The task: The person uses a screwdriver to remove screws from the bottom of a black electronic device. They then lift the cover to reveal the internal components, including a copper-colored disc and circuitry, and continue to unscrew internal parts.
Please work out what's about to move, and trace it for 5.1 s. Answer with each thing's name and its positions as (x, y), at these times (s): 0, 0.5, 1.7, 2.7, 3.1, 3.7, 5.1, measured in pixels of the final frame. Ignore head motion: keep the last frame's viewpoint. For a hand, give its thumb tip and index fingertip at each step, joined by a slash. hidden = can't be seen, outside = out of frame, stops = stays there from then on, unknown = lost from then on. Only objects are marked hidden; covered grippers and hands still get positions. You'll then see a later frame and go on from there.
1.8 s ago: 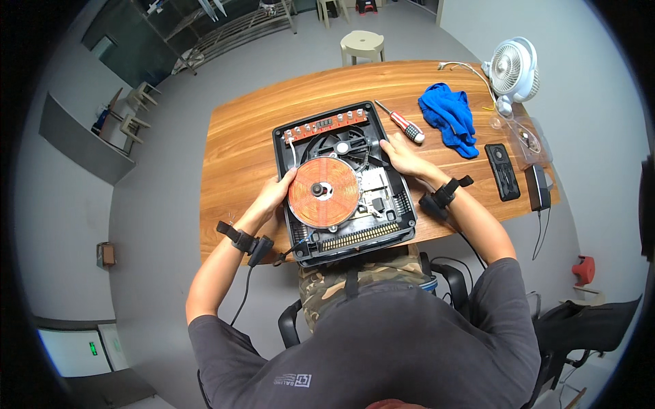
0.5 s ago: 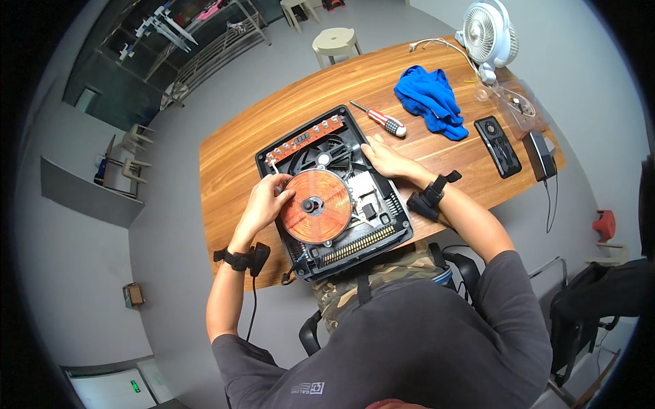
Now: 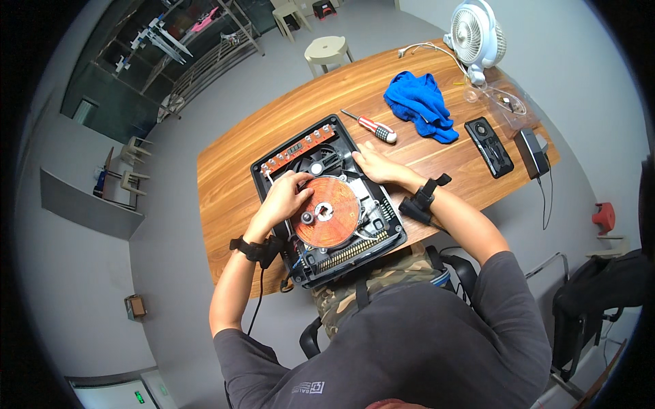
copper coil disc: (325, 212) (325, 213) (323, 214) (310, 226) stops
red and white screwdriver: (372, 127) (372, 127) (372, 127) (376, 123) (375, 103) (302, 197) (298, 244)
left hand: (312, 190)/(310, 176) (315, 189)/(311, 179) (318, 185)/(319, 175) (293, 193)/(294, 184) (287, 187)/(284, 175) (317, 219)/(314, 209) (324, 241)/(324, 229)
right hand: (352, 154)/(354, 154) (353, 154)/(353, 154) (362, 148)/(360, 144) (382, 125)/(387, 109) (382, 109)/(386, 100) (313, 198)/(310, 178) (312, 253)/(297, 230)

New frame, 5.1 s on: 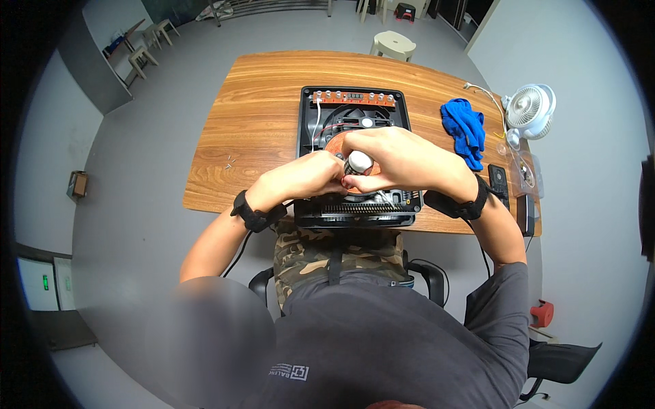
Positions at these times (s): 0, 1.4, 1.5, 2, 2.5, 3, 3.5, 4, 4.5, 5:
red and white screwdriver: (356, 166) (343, 168) (343, 165) (341, 165) (342, 173) (336, 160) (339, 161) (340, 159) (340, 152) (343, 153)
left hand: (341, 189)/(346, 178) (347, 190)/(346, 171) (352, 189)/(352, 168) (343, 189)/(344, 168) (337, 188)/(335, 169) (340, 184)/(337, 165) (347, 185)/(343, 163) (346, 183)/(343, 161) (340, 182)/(334, 171) (342, 187)/(333, 175)
right hand: (354, 184)/(351, 156) (343, 177)/(352, 156) (342, 173)/(349, 153) (347, 178)/(351, 154) (355, 182)/(348, 155) (343, 178)/(345, 144) (341, 176)/(349, 146) (342, 176)/(345, 142) (343, 164)/(340, 134) (347, 168)/(338, 136)

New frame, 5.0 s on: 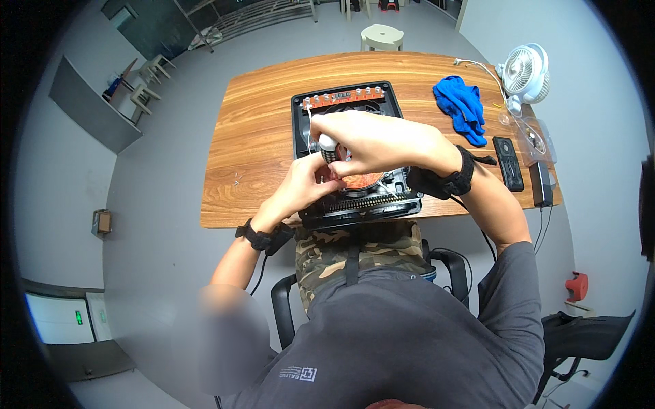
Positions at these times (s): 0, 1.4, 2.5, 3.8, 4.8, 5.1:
red and white screwdriver: (331, 152) (357, 107) (393, 92) (390, 96) (384, 92) (383, 90)
left hand: (341, 186)/(331, 175) (246, 161)/(249, 159) (366, 132)/(372, 120) (369, 134)/(375, 128) (385, 121)/(377, 108) (381, 119)/(376, 109)
right hand: (335, 166)/(321, 137) (360, 108)/(364, 85) (391, 97)/(396, 75) (387, 105)/(390, 80) (375, 101)/(382, 79) (377, 99)/(378, 73)

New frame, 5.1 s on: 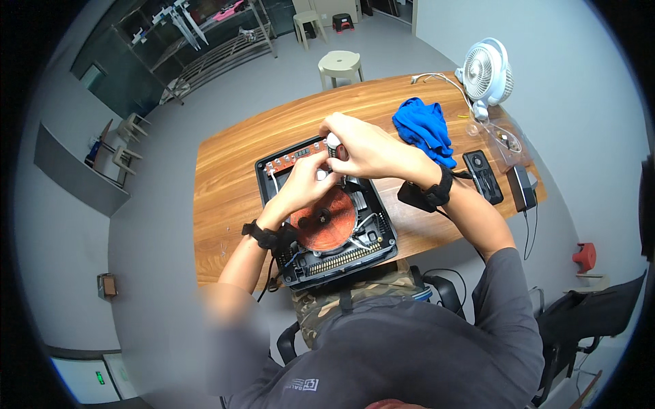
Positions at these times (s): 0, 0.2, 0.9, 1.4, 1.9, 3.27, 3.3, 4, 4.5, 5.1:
red and white screwdriver: (335, 150) (336, 146) (328, 149) (328, 147) (324, 148) (305, 171) (305, 171) (316, 165) (332, 159) (333, 159)
left hand: (341, 174)/(335, 164) (343, 170)/(337, 156) (337, 169)/(332, 159) (333, 191)/(335, 176) (303, 186)/(300, 180) (221, 240)/(221, 241) (222, 240)/(221, 240) (226, 229)/(224, 226) (230, 225)/(231, 221) (237, 230)/(234, 220)
right hand: (330, 161)/(327, 133) (326, 158)/(329, 127) (322, 159)/(328, 139) (321, 155)/(328, 136) (321, 153)/(328, 136) (304, 170)/(308, 152) (304, 170)/(308, 152) (313, 165)/(318, 146) (330, 159)/(336, 141) (330, 159)/(336, 142)

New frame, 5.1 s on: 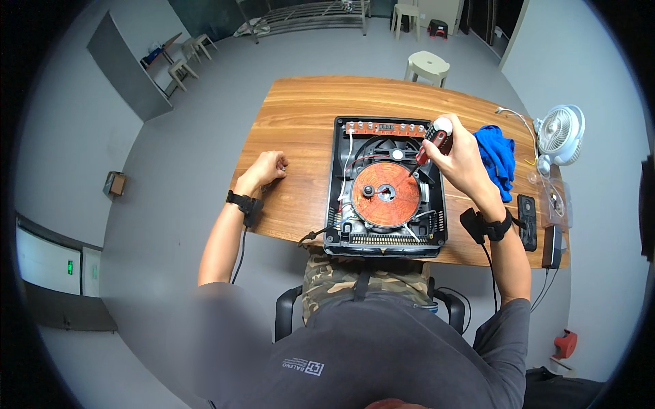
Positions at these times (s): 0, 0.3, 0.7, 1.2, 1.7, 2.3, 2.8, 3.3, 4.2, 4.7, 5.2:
red and white screwdriver: (431, 143) (434, 143) (446, 143) (474, 178) (464, 190) (462, 191) (465, 177) stops
round black sensor cap: (367, 191) (367, 191) (367, 191) (369, 191) (383, 192) (386, 192) (385, 192) (388, 191) stops
left hand: (283, 174)/(284, 164) (286, 169)/(284, 162) (312, 163)/(309, 155) (359, 192)/(358, 182) (379, 198)/(383, 184) (380, 195)/(382, 185) (382, 188)/(380, 183) (387, 192)/(384, 186) (387, 189)/(383, 180) (389, 191)/(381, 182) (388, 190)/(378, 183)
right hand: (426, 142)/(436, 130) (429, 142)/(440, 131) (437, 136)/(449, 127) (468, 155)/(478, 152) (459, 173)/(470, 170) (454, 172)/(472, 168) (441, 164)/(451, 158) (402, 194)/(402, 180) (401, 196)/(398, 182) (400, 196)/(396, 178) (401, 195)/(397, 170)

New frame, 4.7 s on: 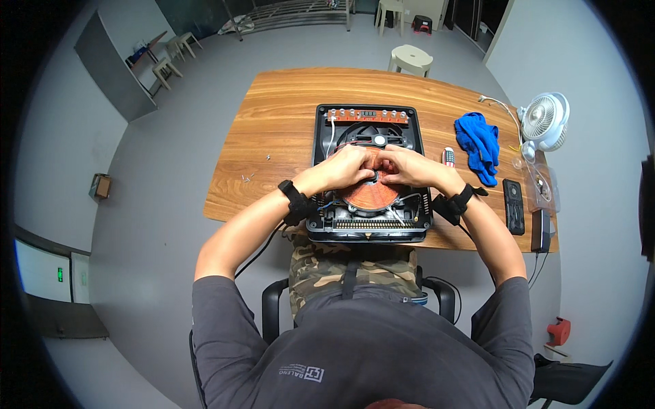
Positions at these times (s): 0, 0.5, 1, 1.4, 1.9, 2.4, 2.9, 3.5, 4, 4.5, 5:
copper coil disc: (372, 185) (372, 185) (372, 182) (372, 182) (371, 181) (370, 180) (373, 180) (371, 176) (369, 174) (382, 144) (384, 141)
round black sensor cap: (375, 177) (371, 176) (370, 177) (367, 177) (365, 176) (364, 175) (367, 176) (367, 174) (364, 172) (377, 142) (380, 140)
left hand: (372, 177)/(364, 169) (370, 176)/(361, 169) (364, 179)/(360, 172) (363, 179)/(360, 173) (362, 180)/(361, 173) (361, 179)/(358, 170) (365, 177)/(368, 172) (360, 170)/(363, 160) (336, 166)/(334, 159) (342, 140)/(344, 131) (344, 147)/(348, 140)
right hand: (383, 181)/(379, 164) (384, 180)/(379, 156) (381, 176)/(382, 149) (384, 162)/(388, 152) (383, 160)/(387, 153) (378, 157)/(382, 150) (378, 154)/(382, 147) (383, 153)/(387, 151) (386, 146)/(384, 150) (404, 125)/(400, 126) (408, 126)/(404, 126)

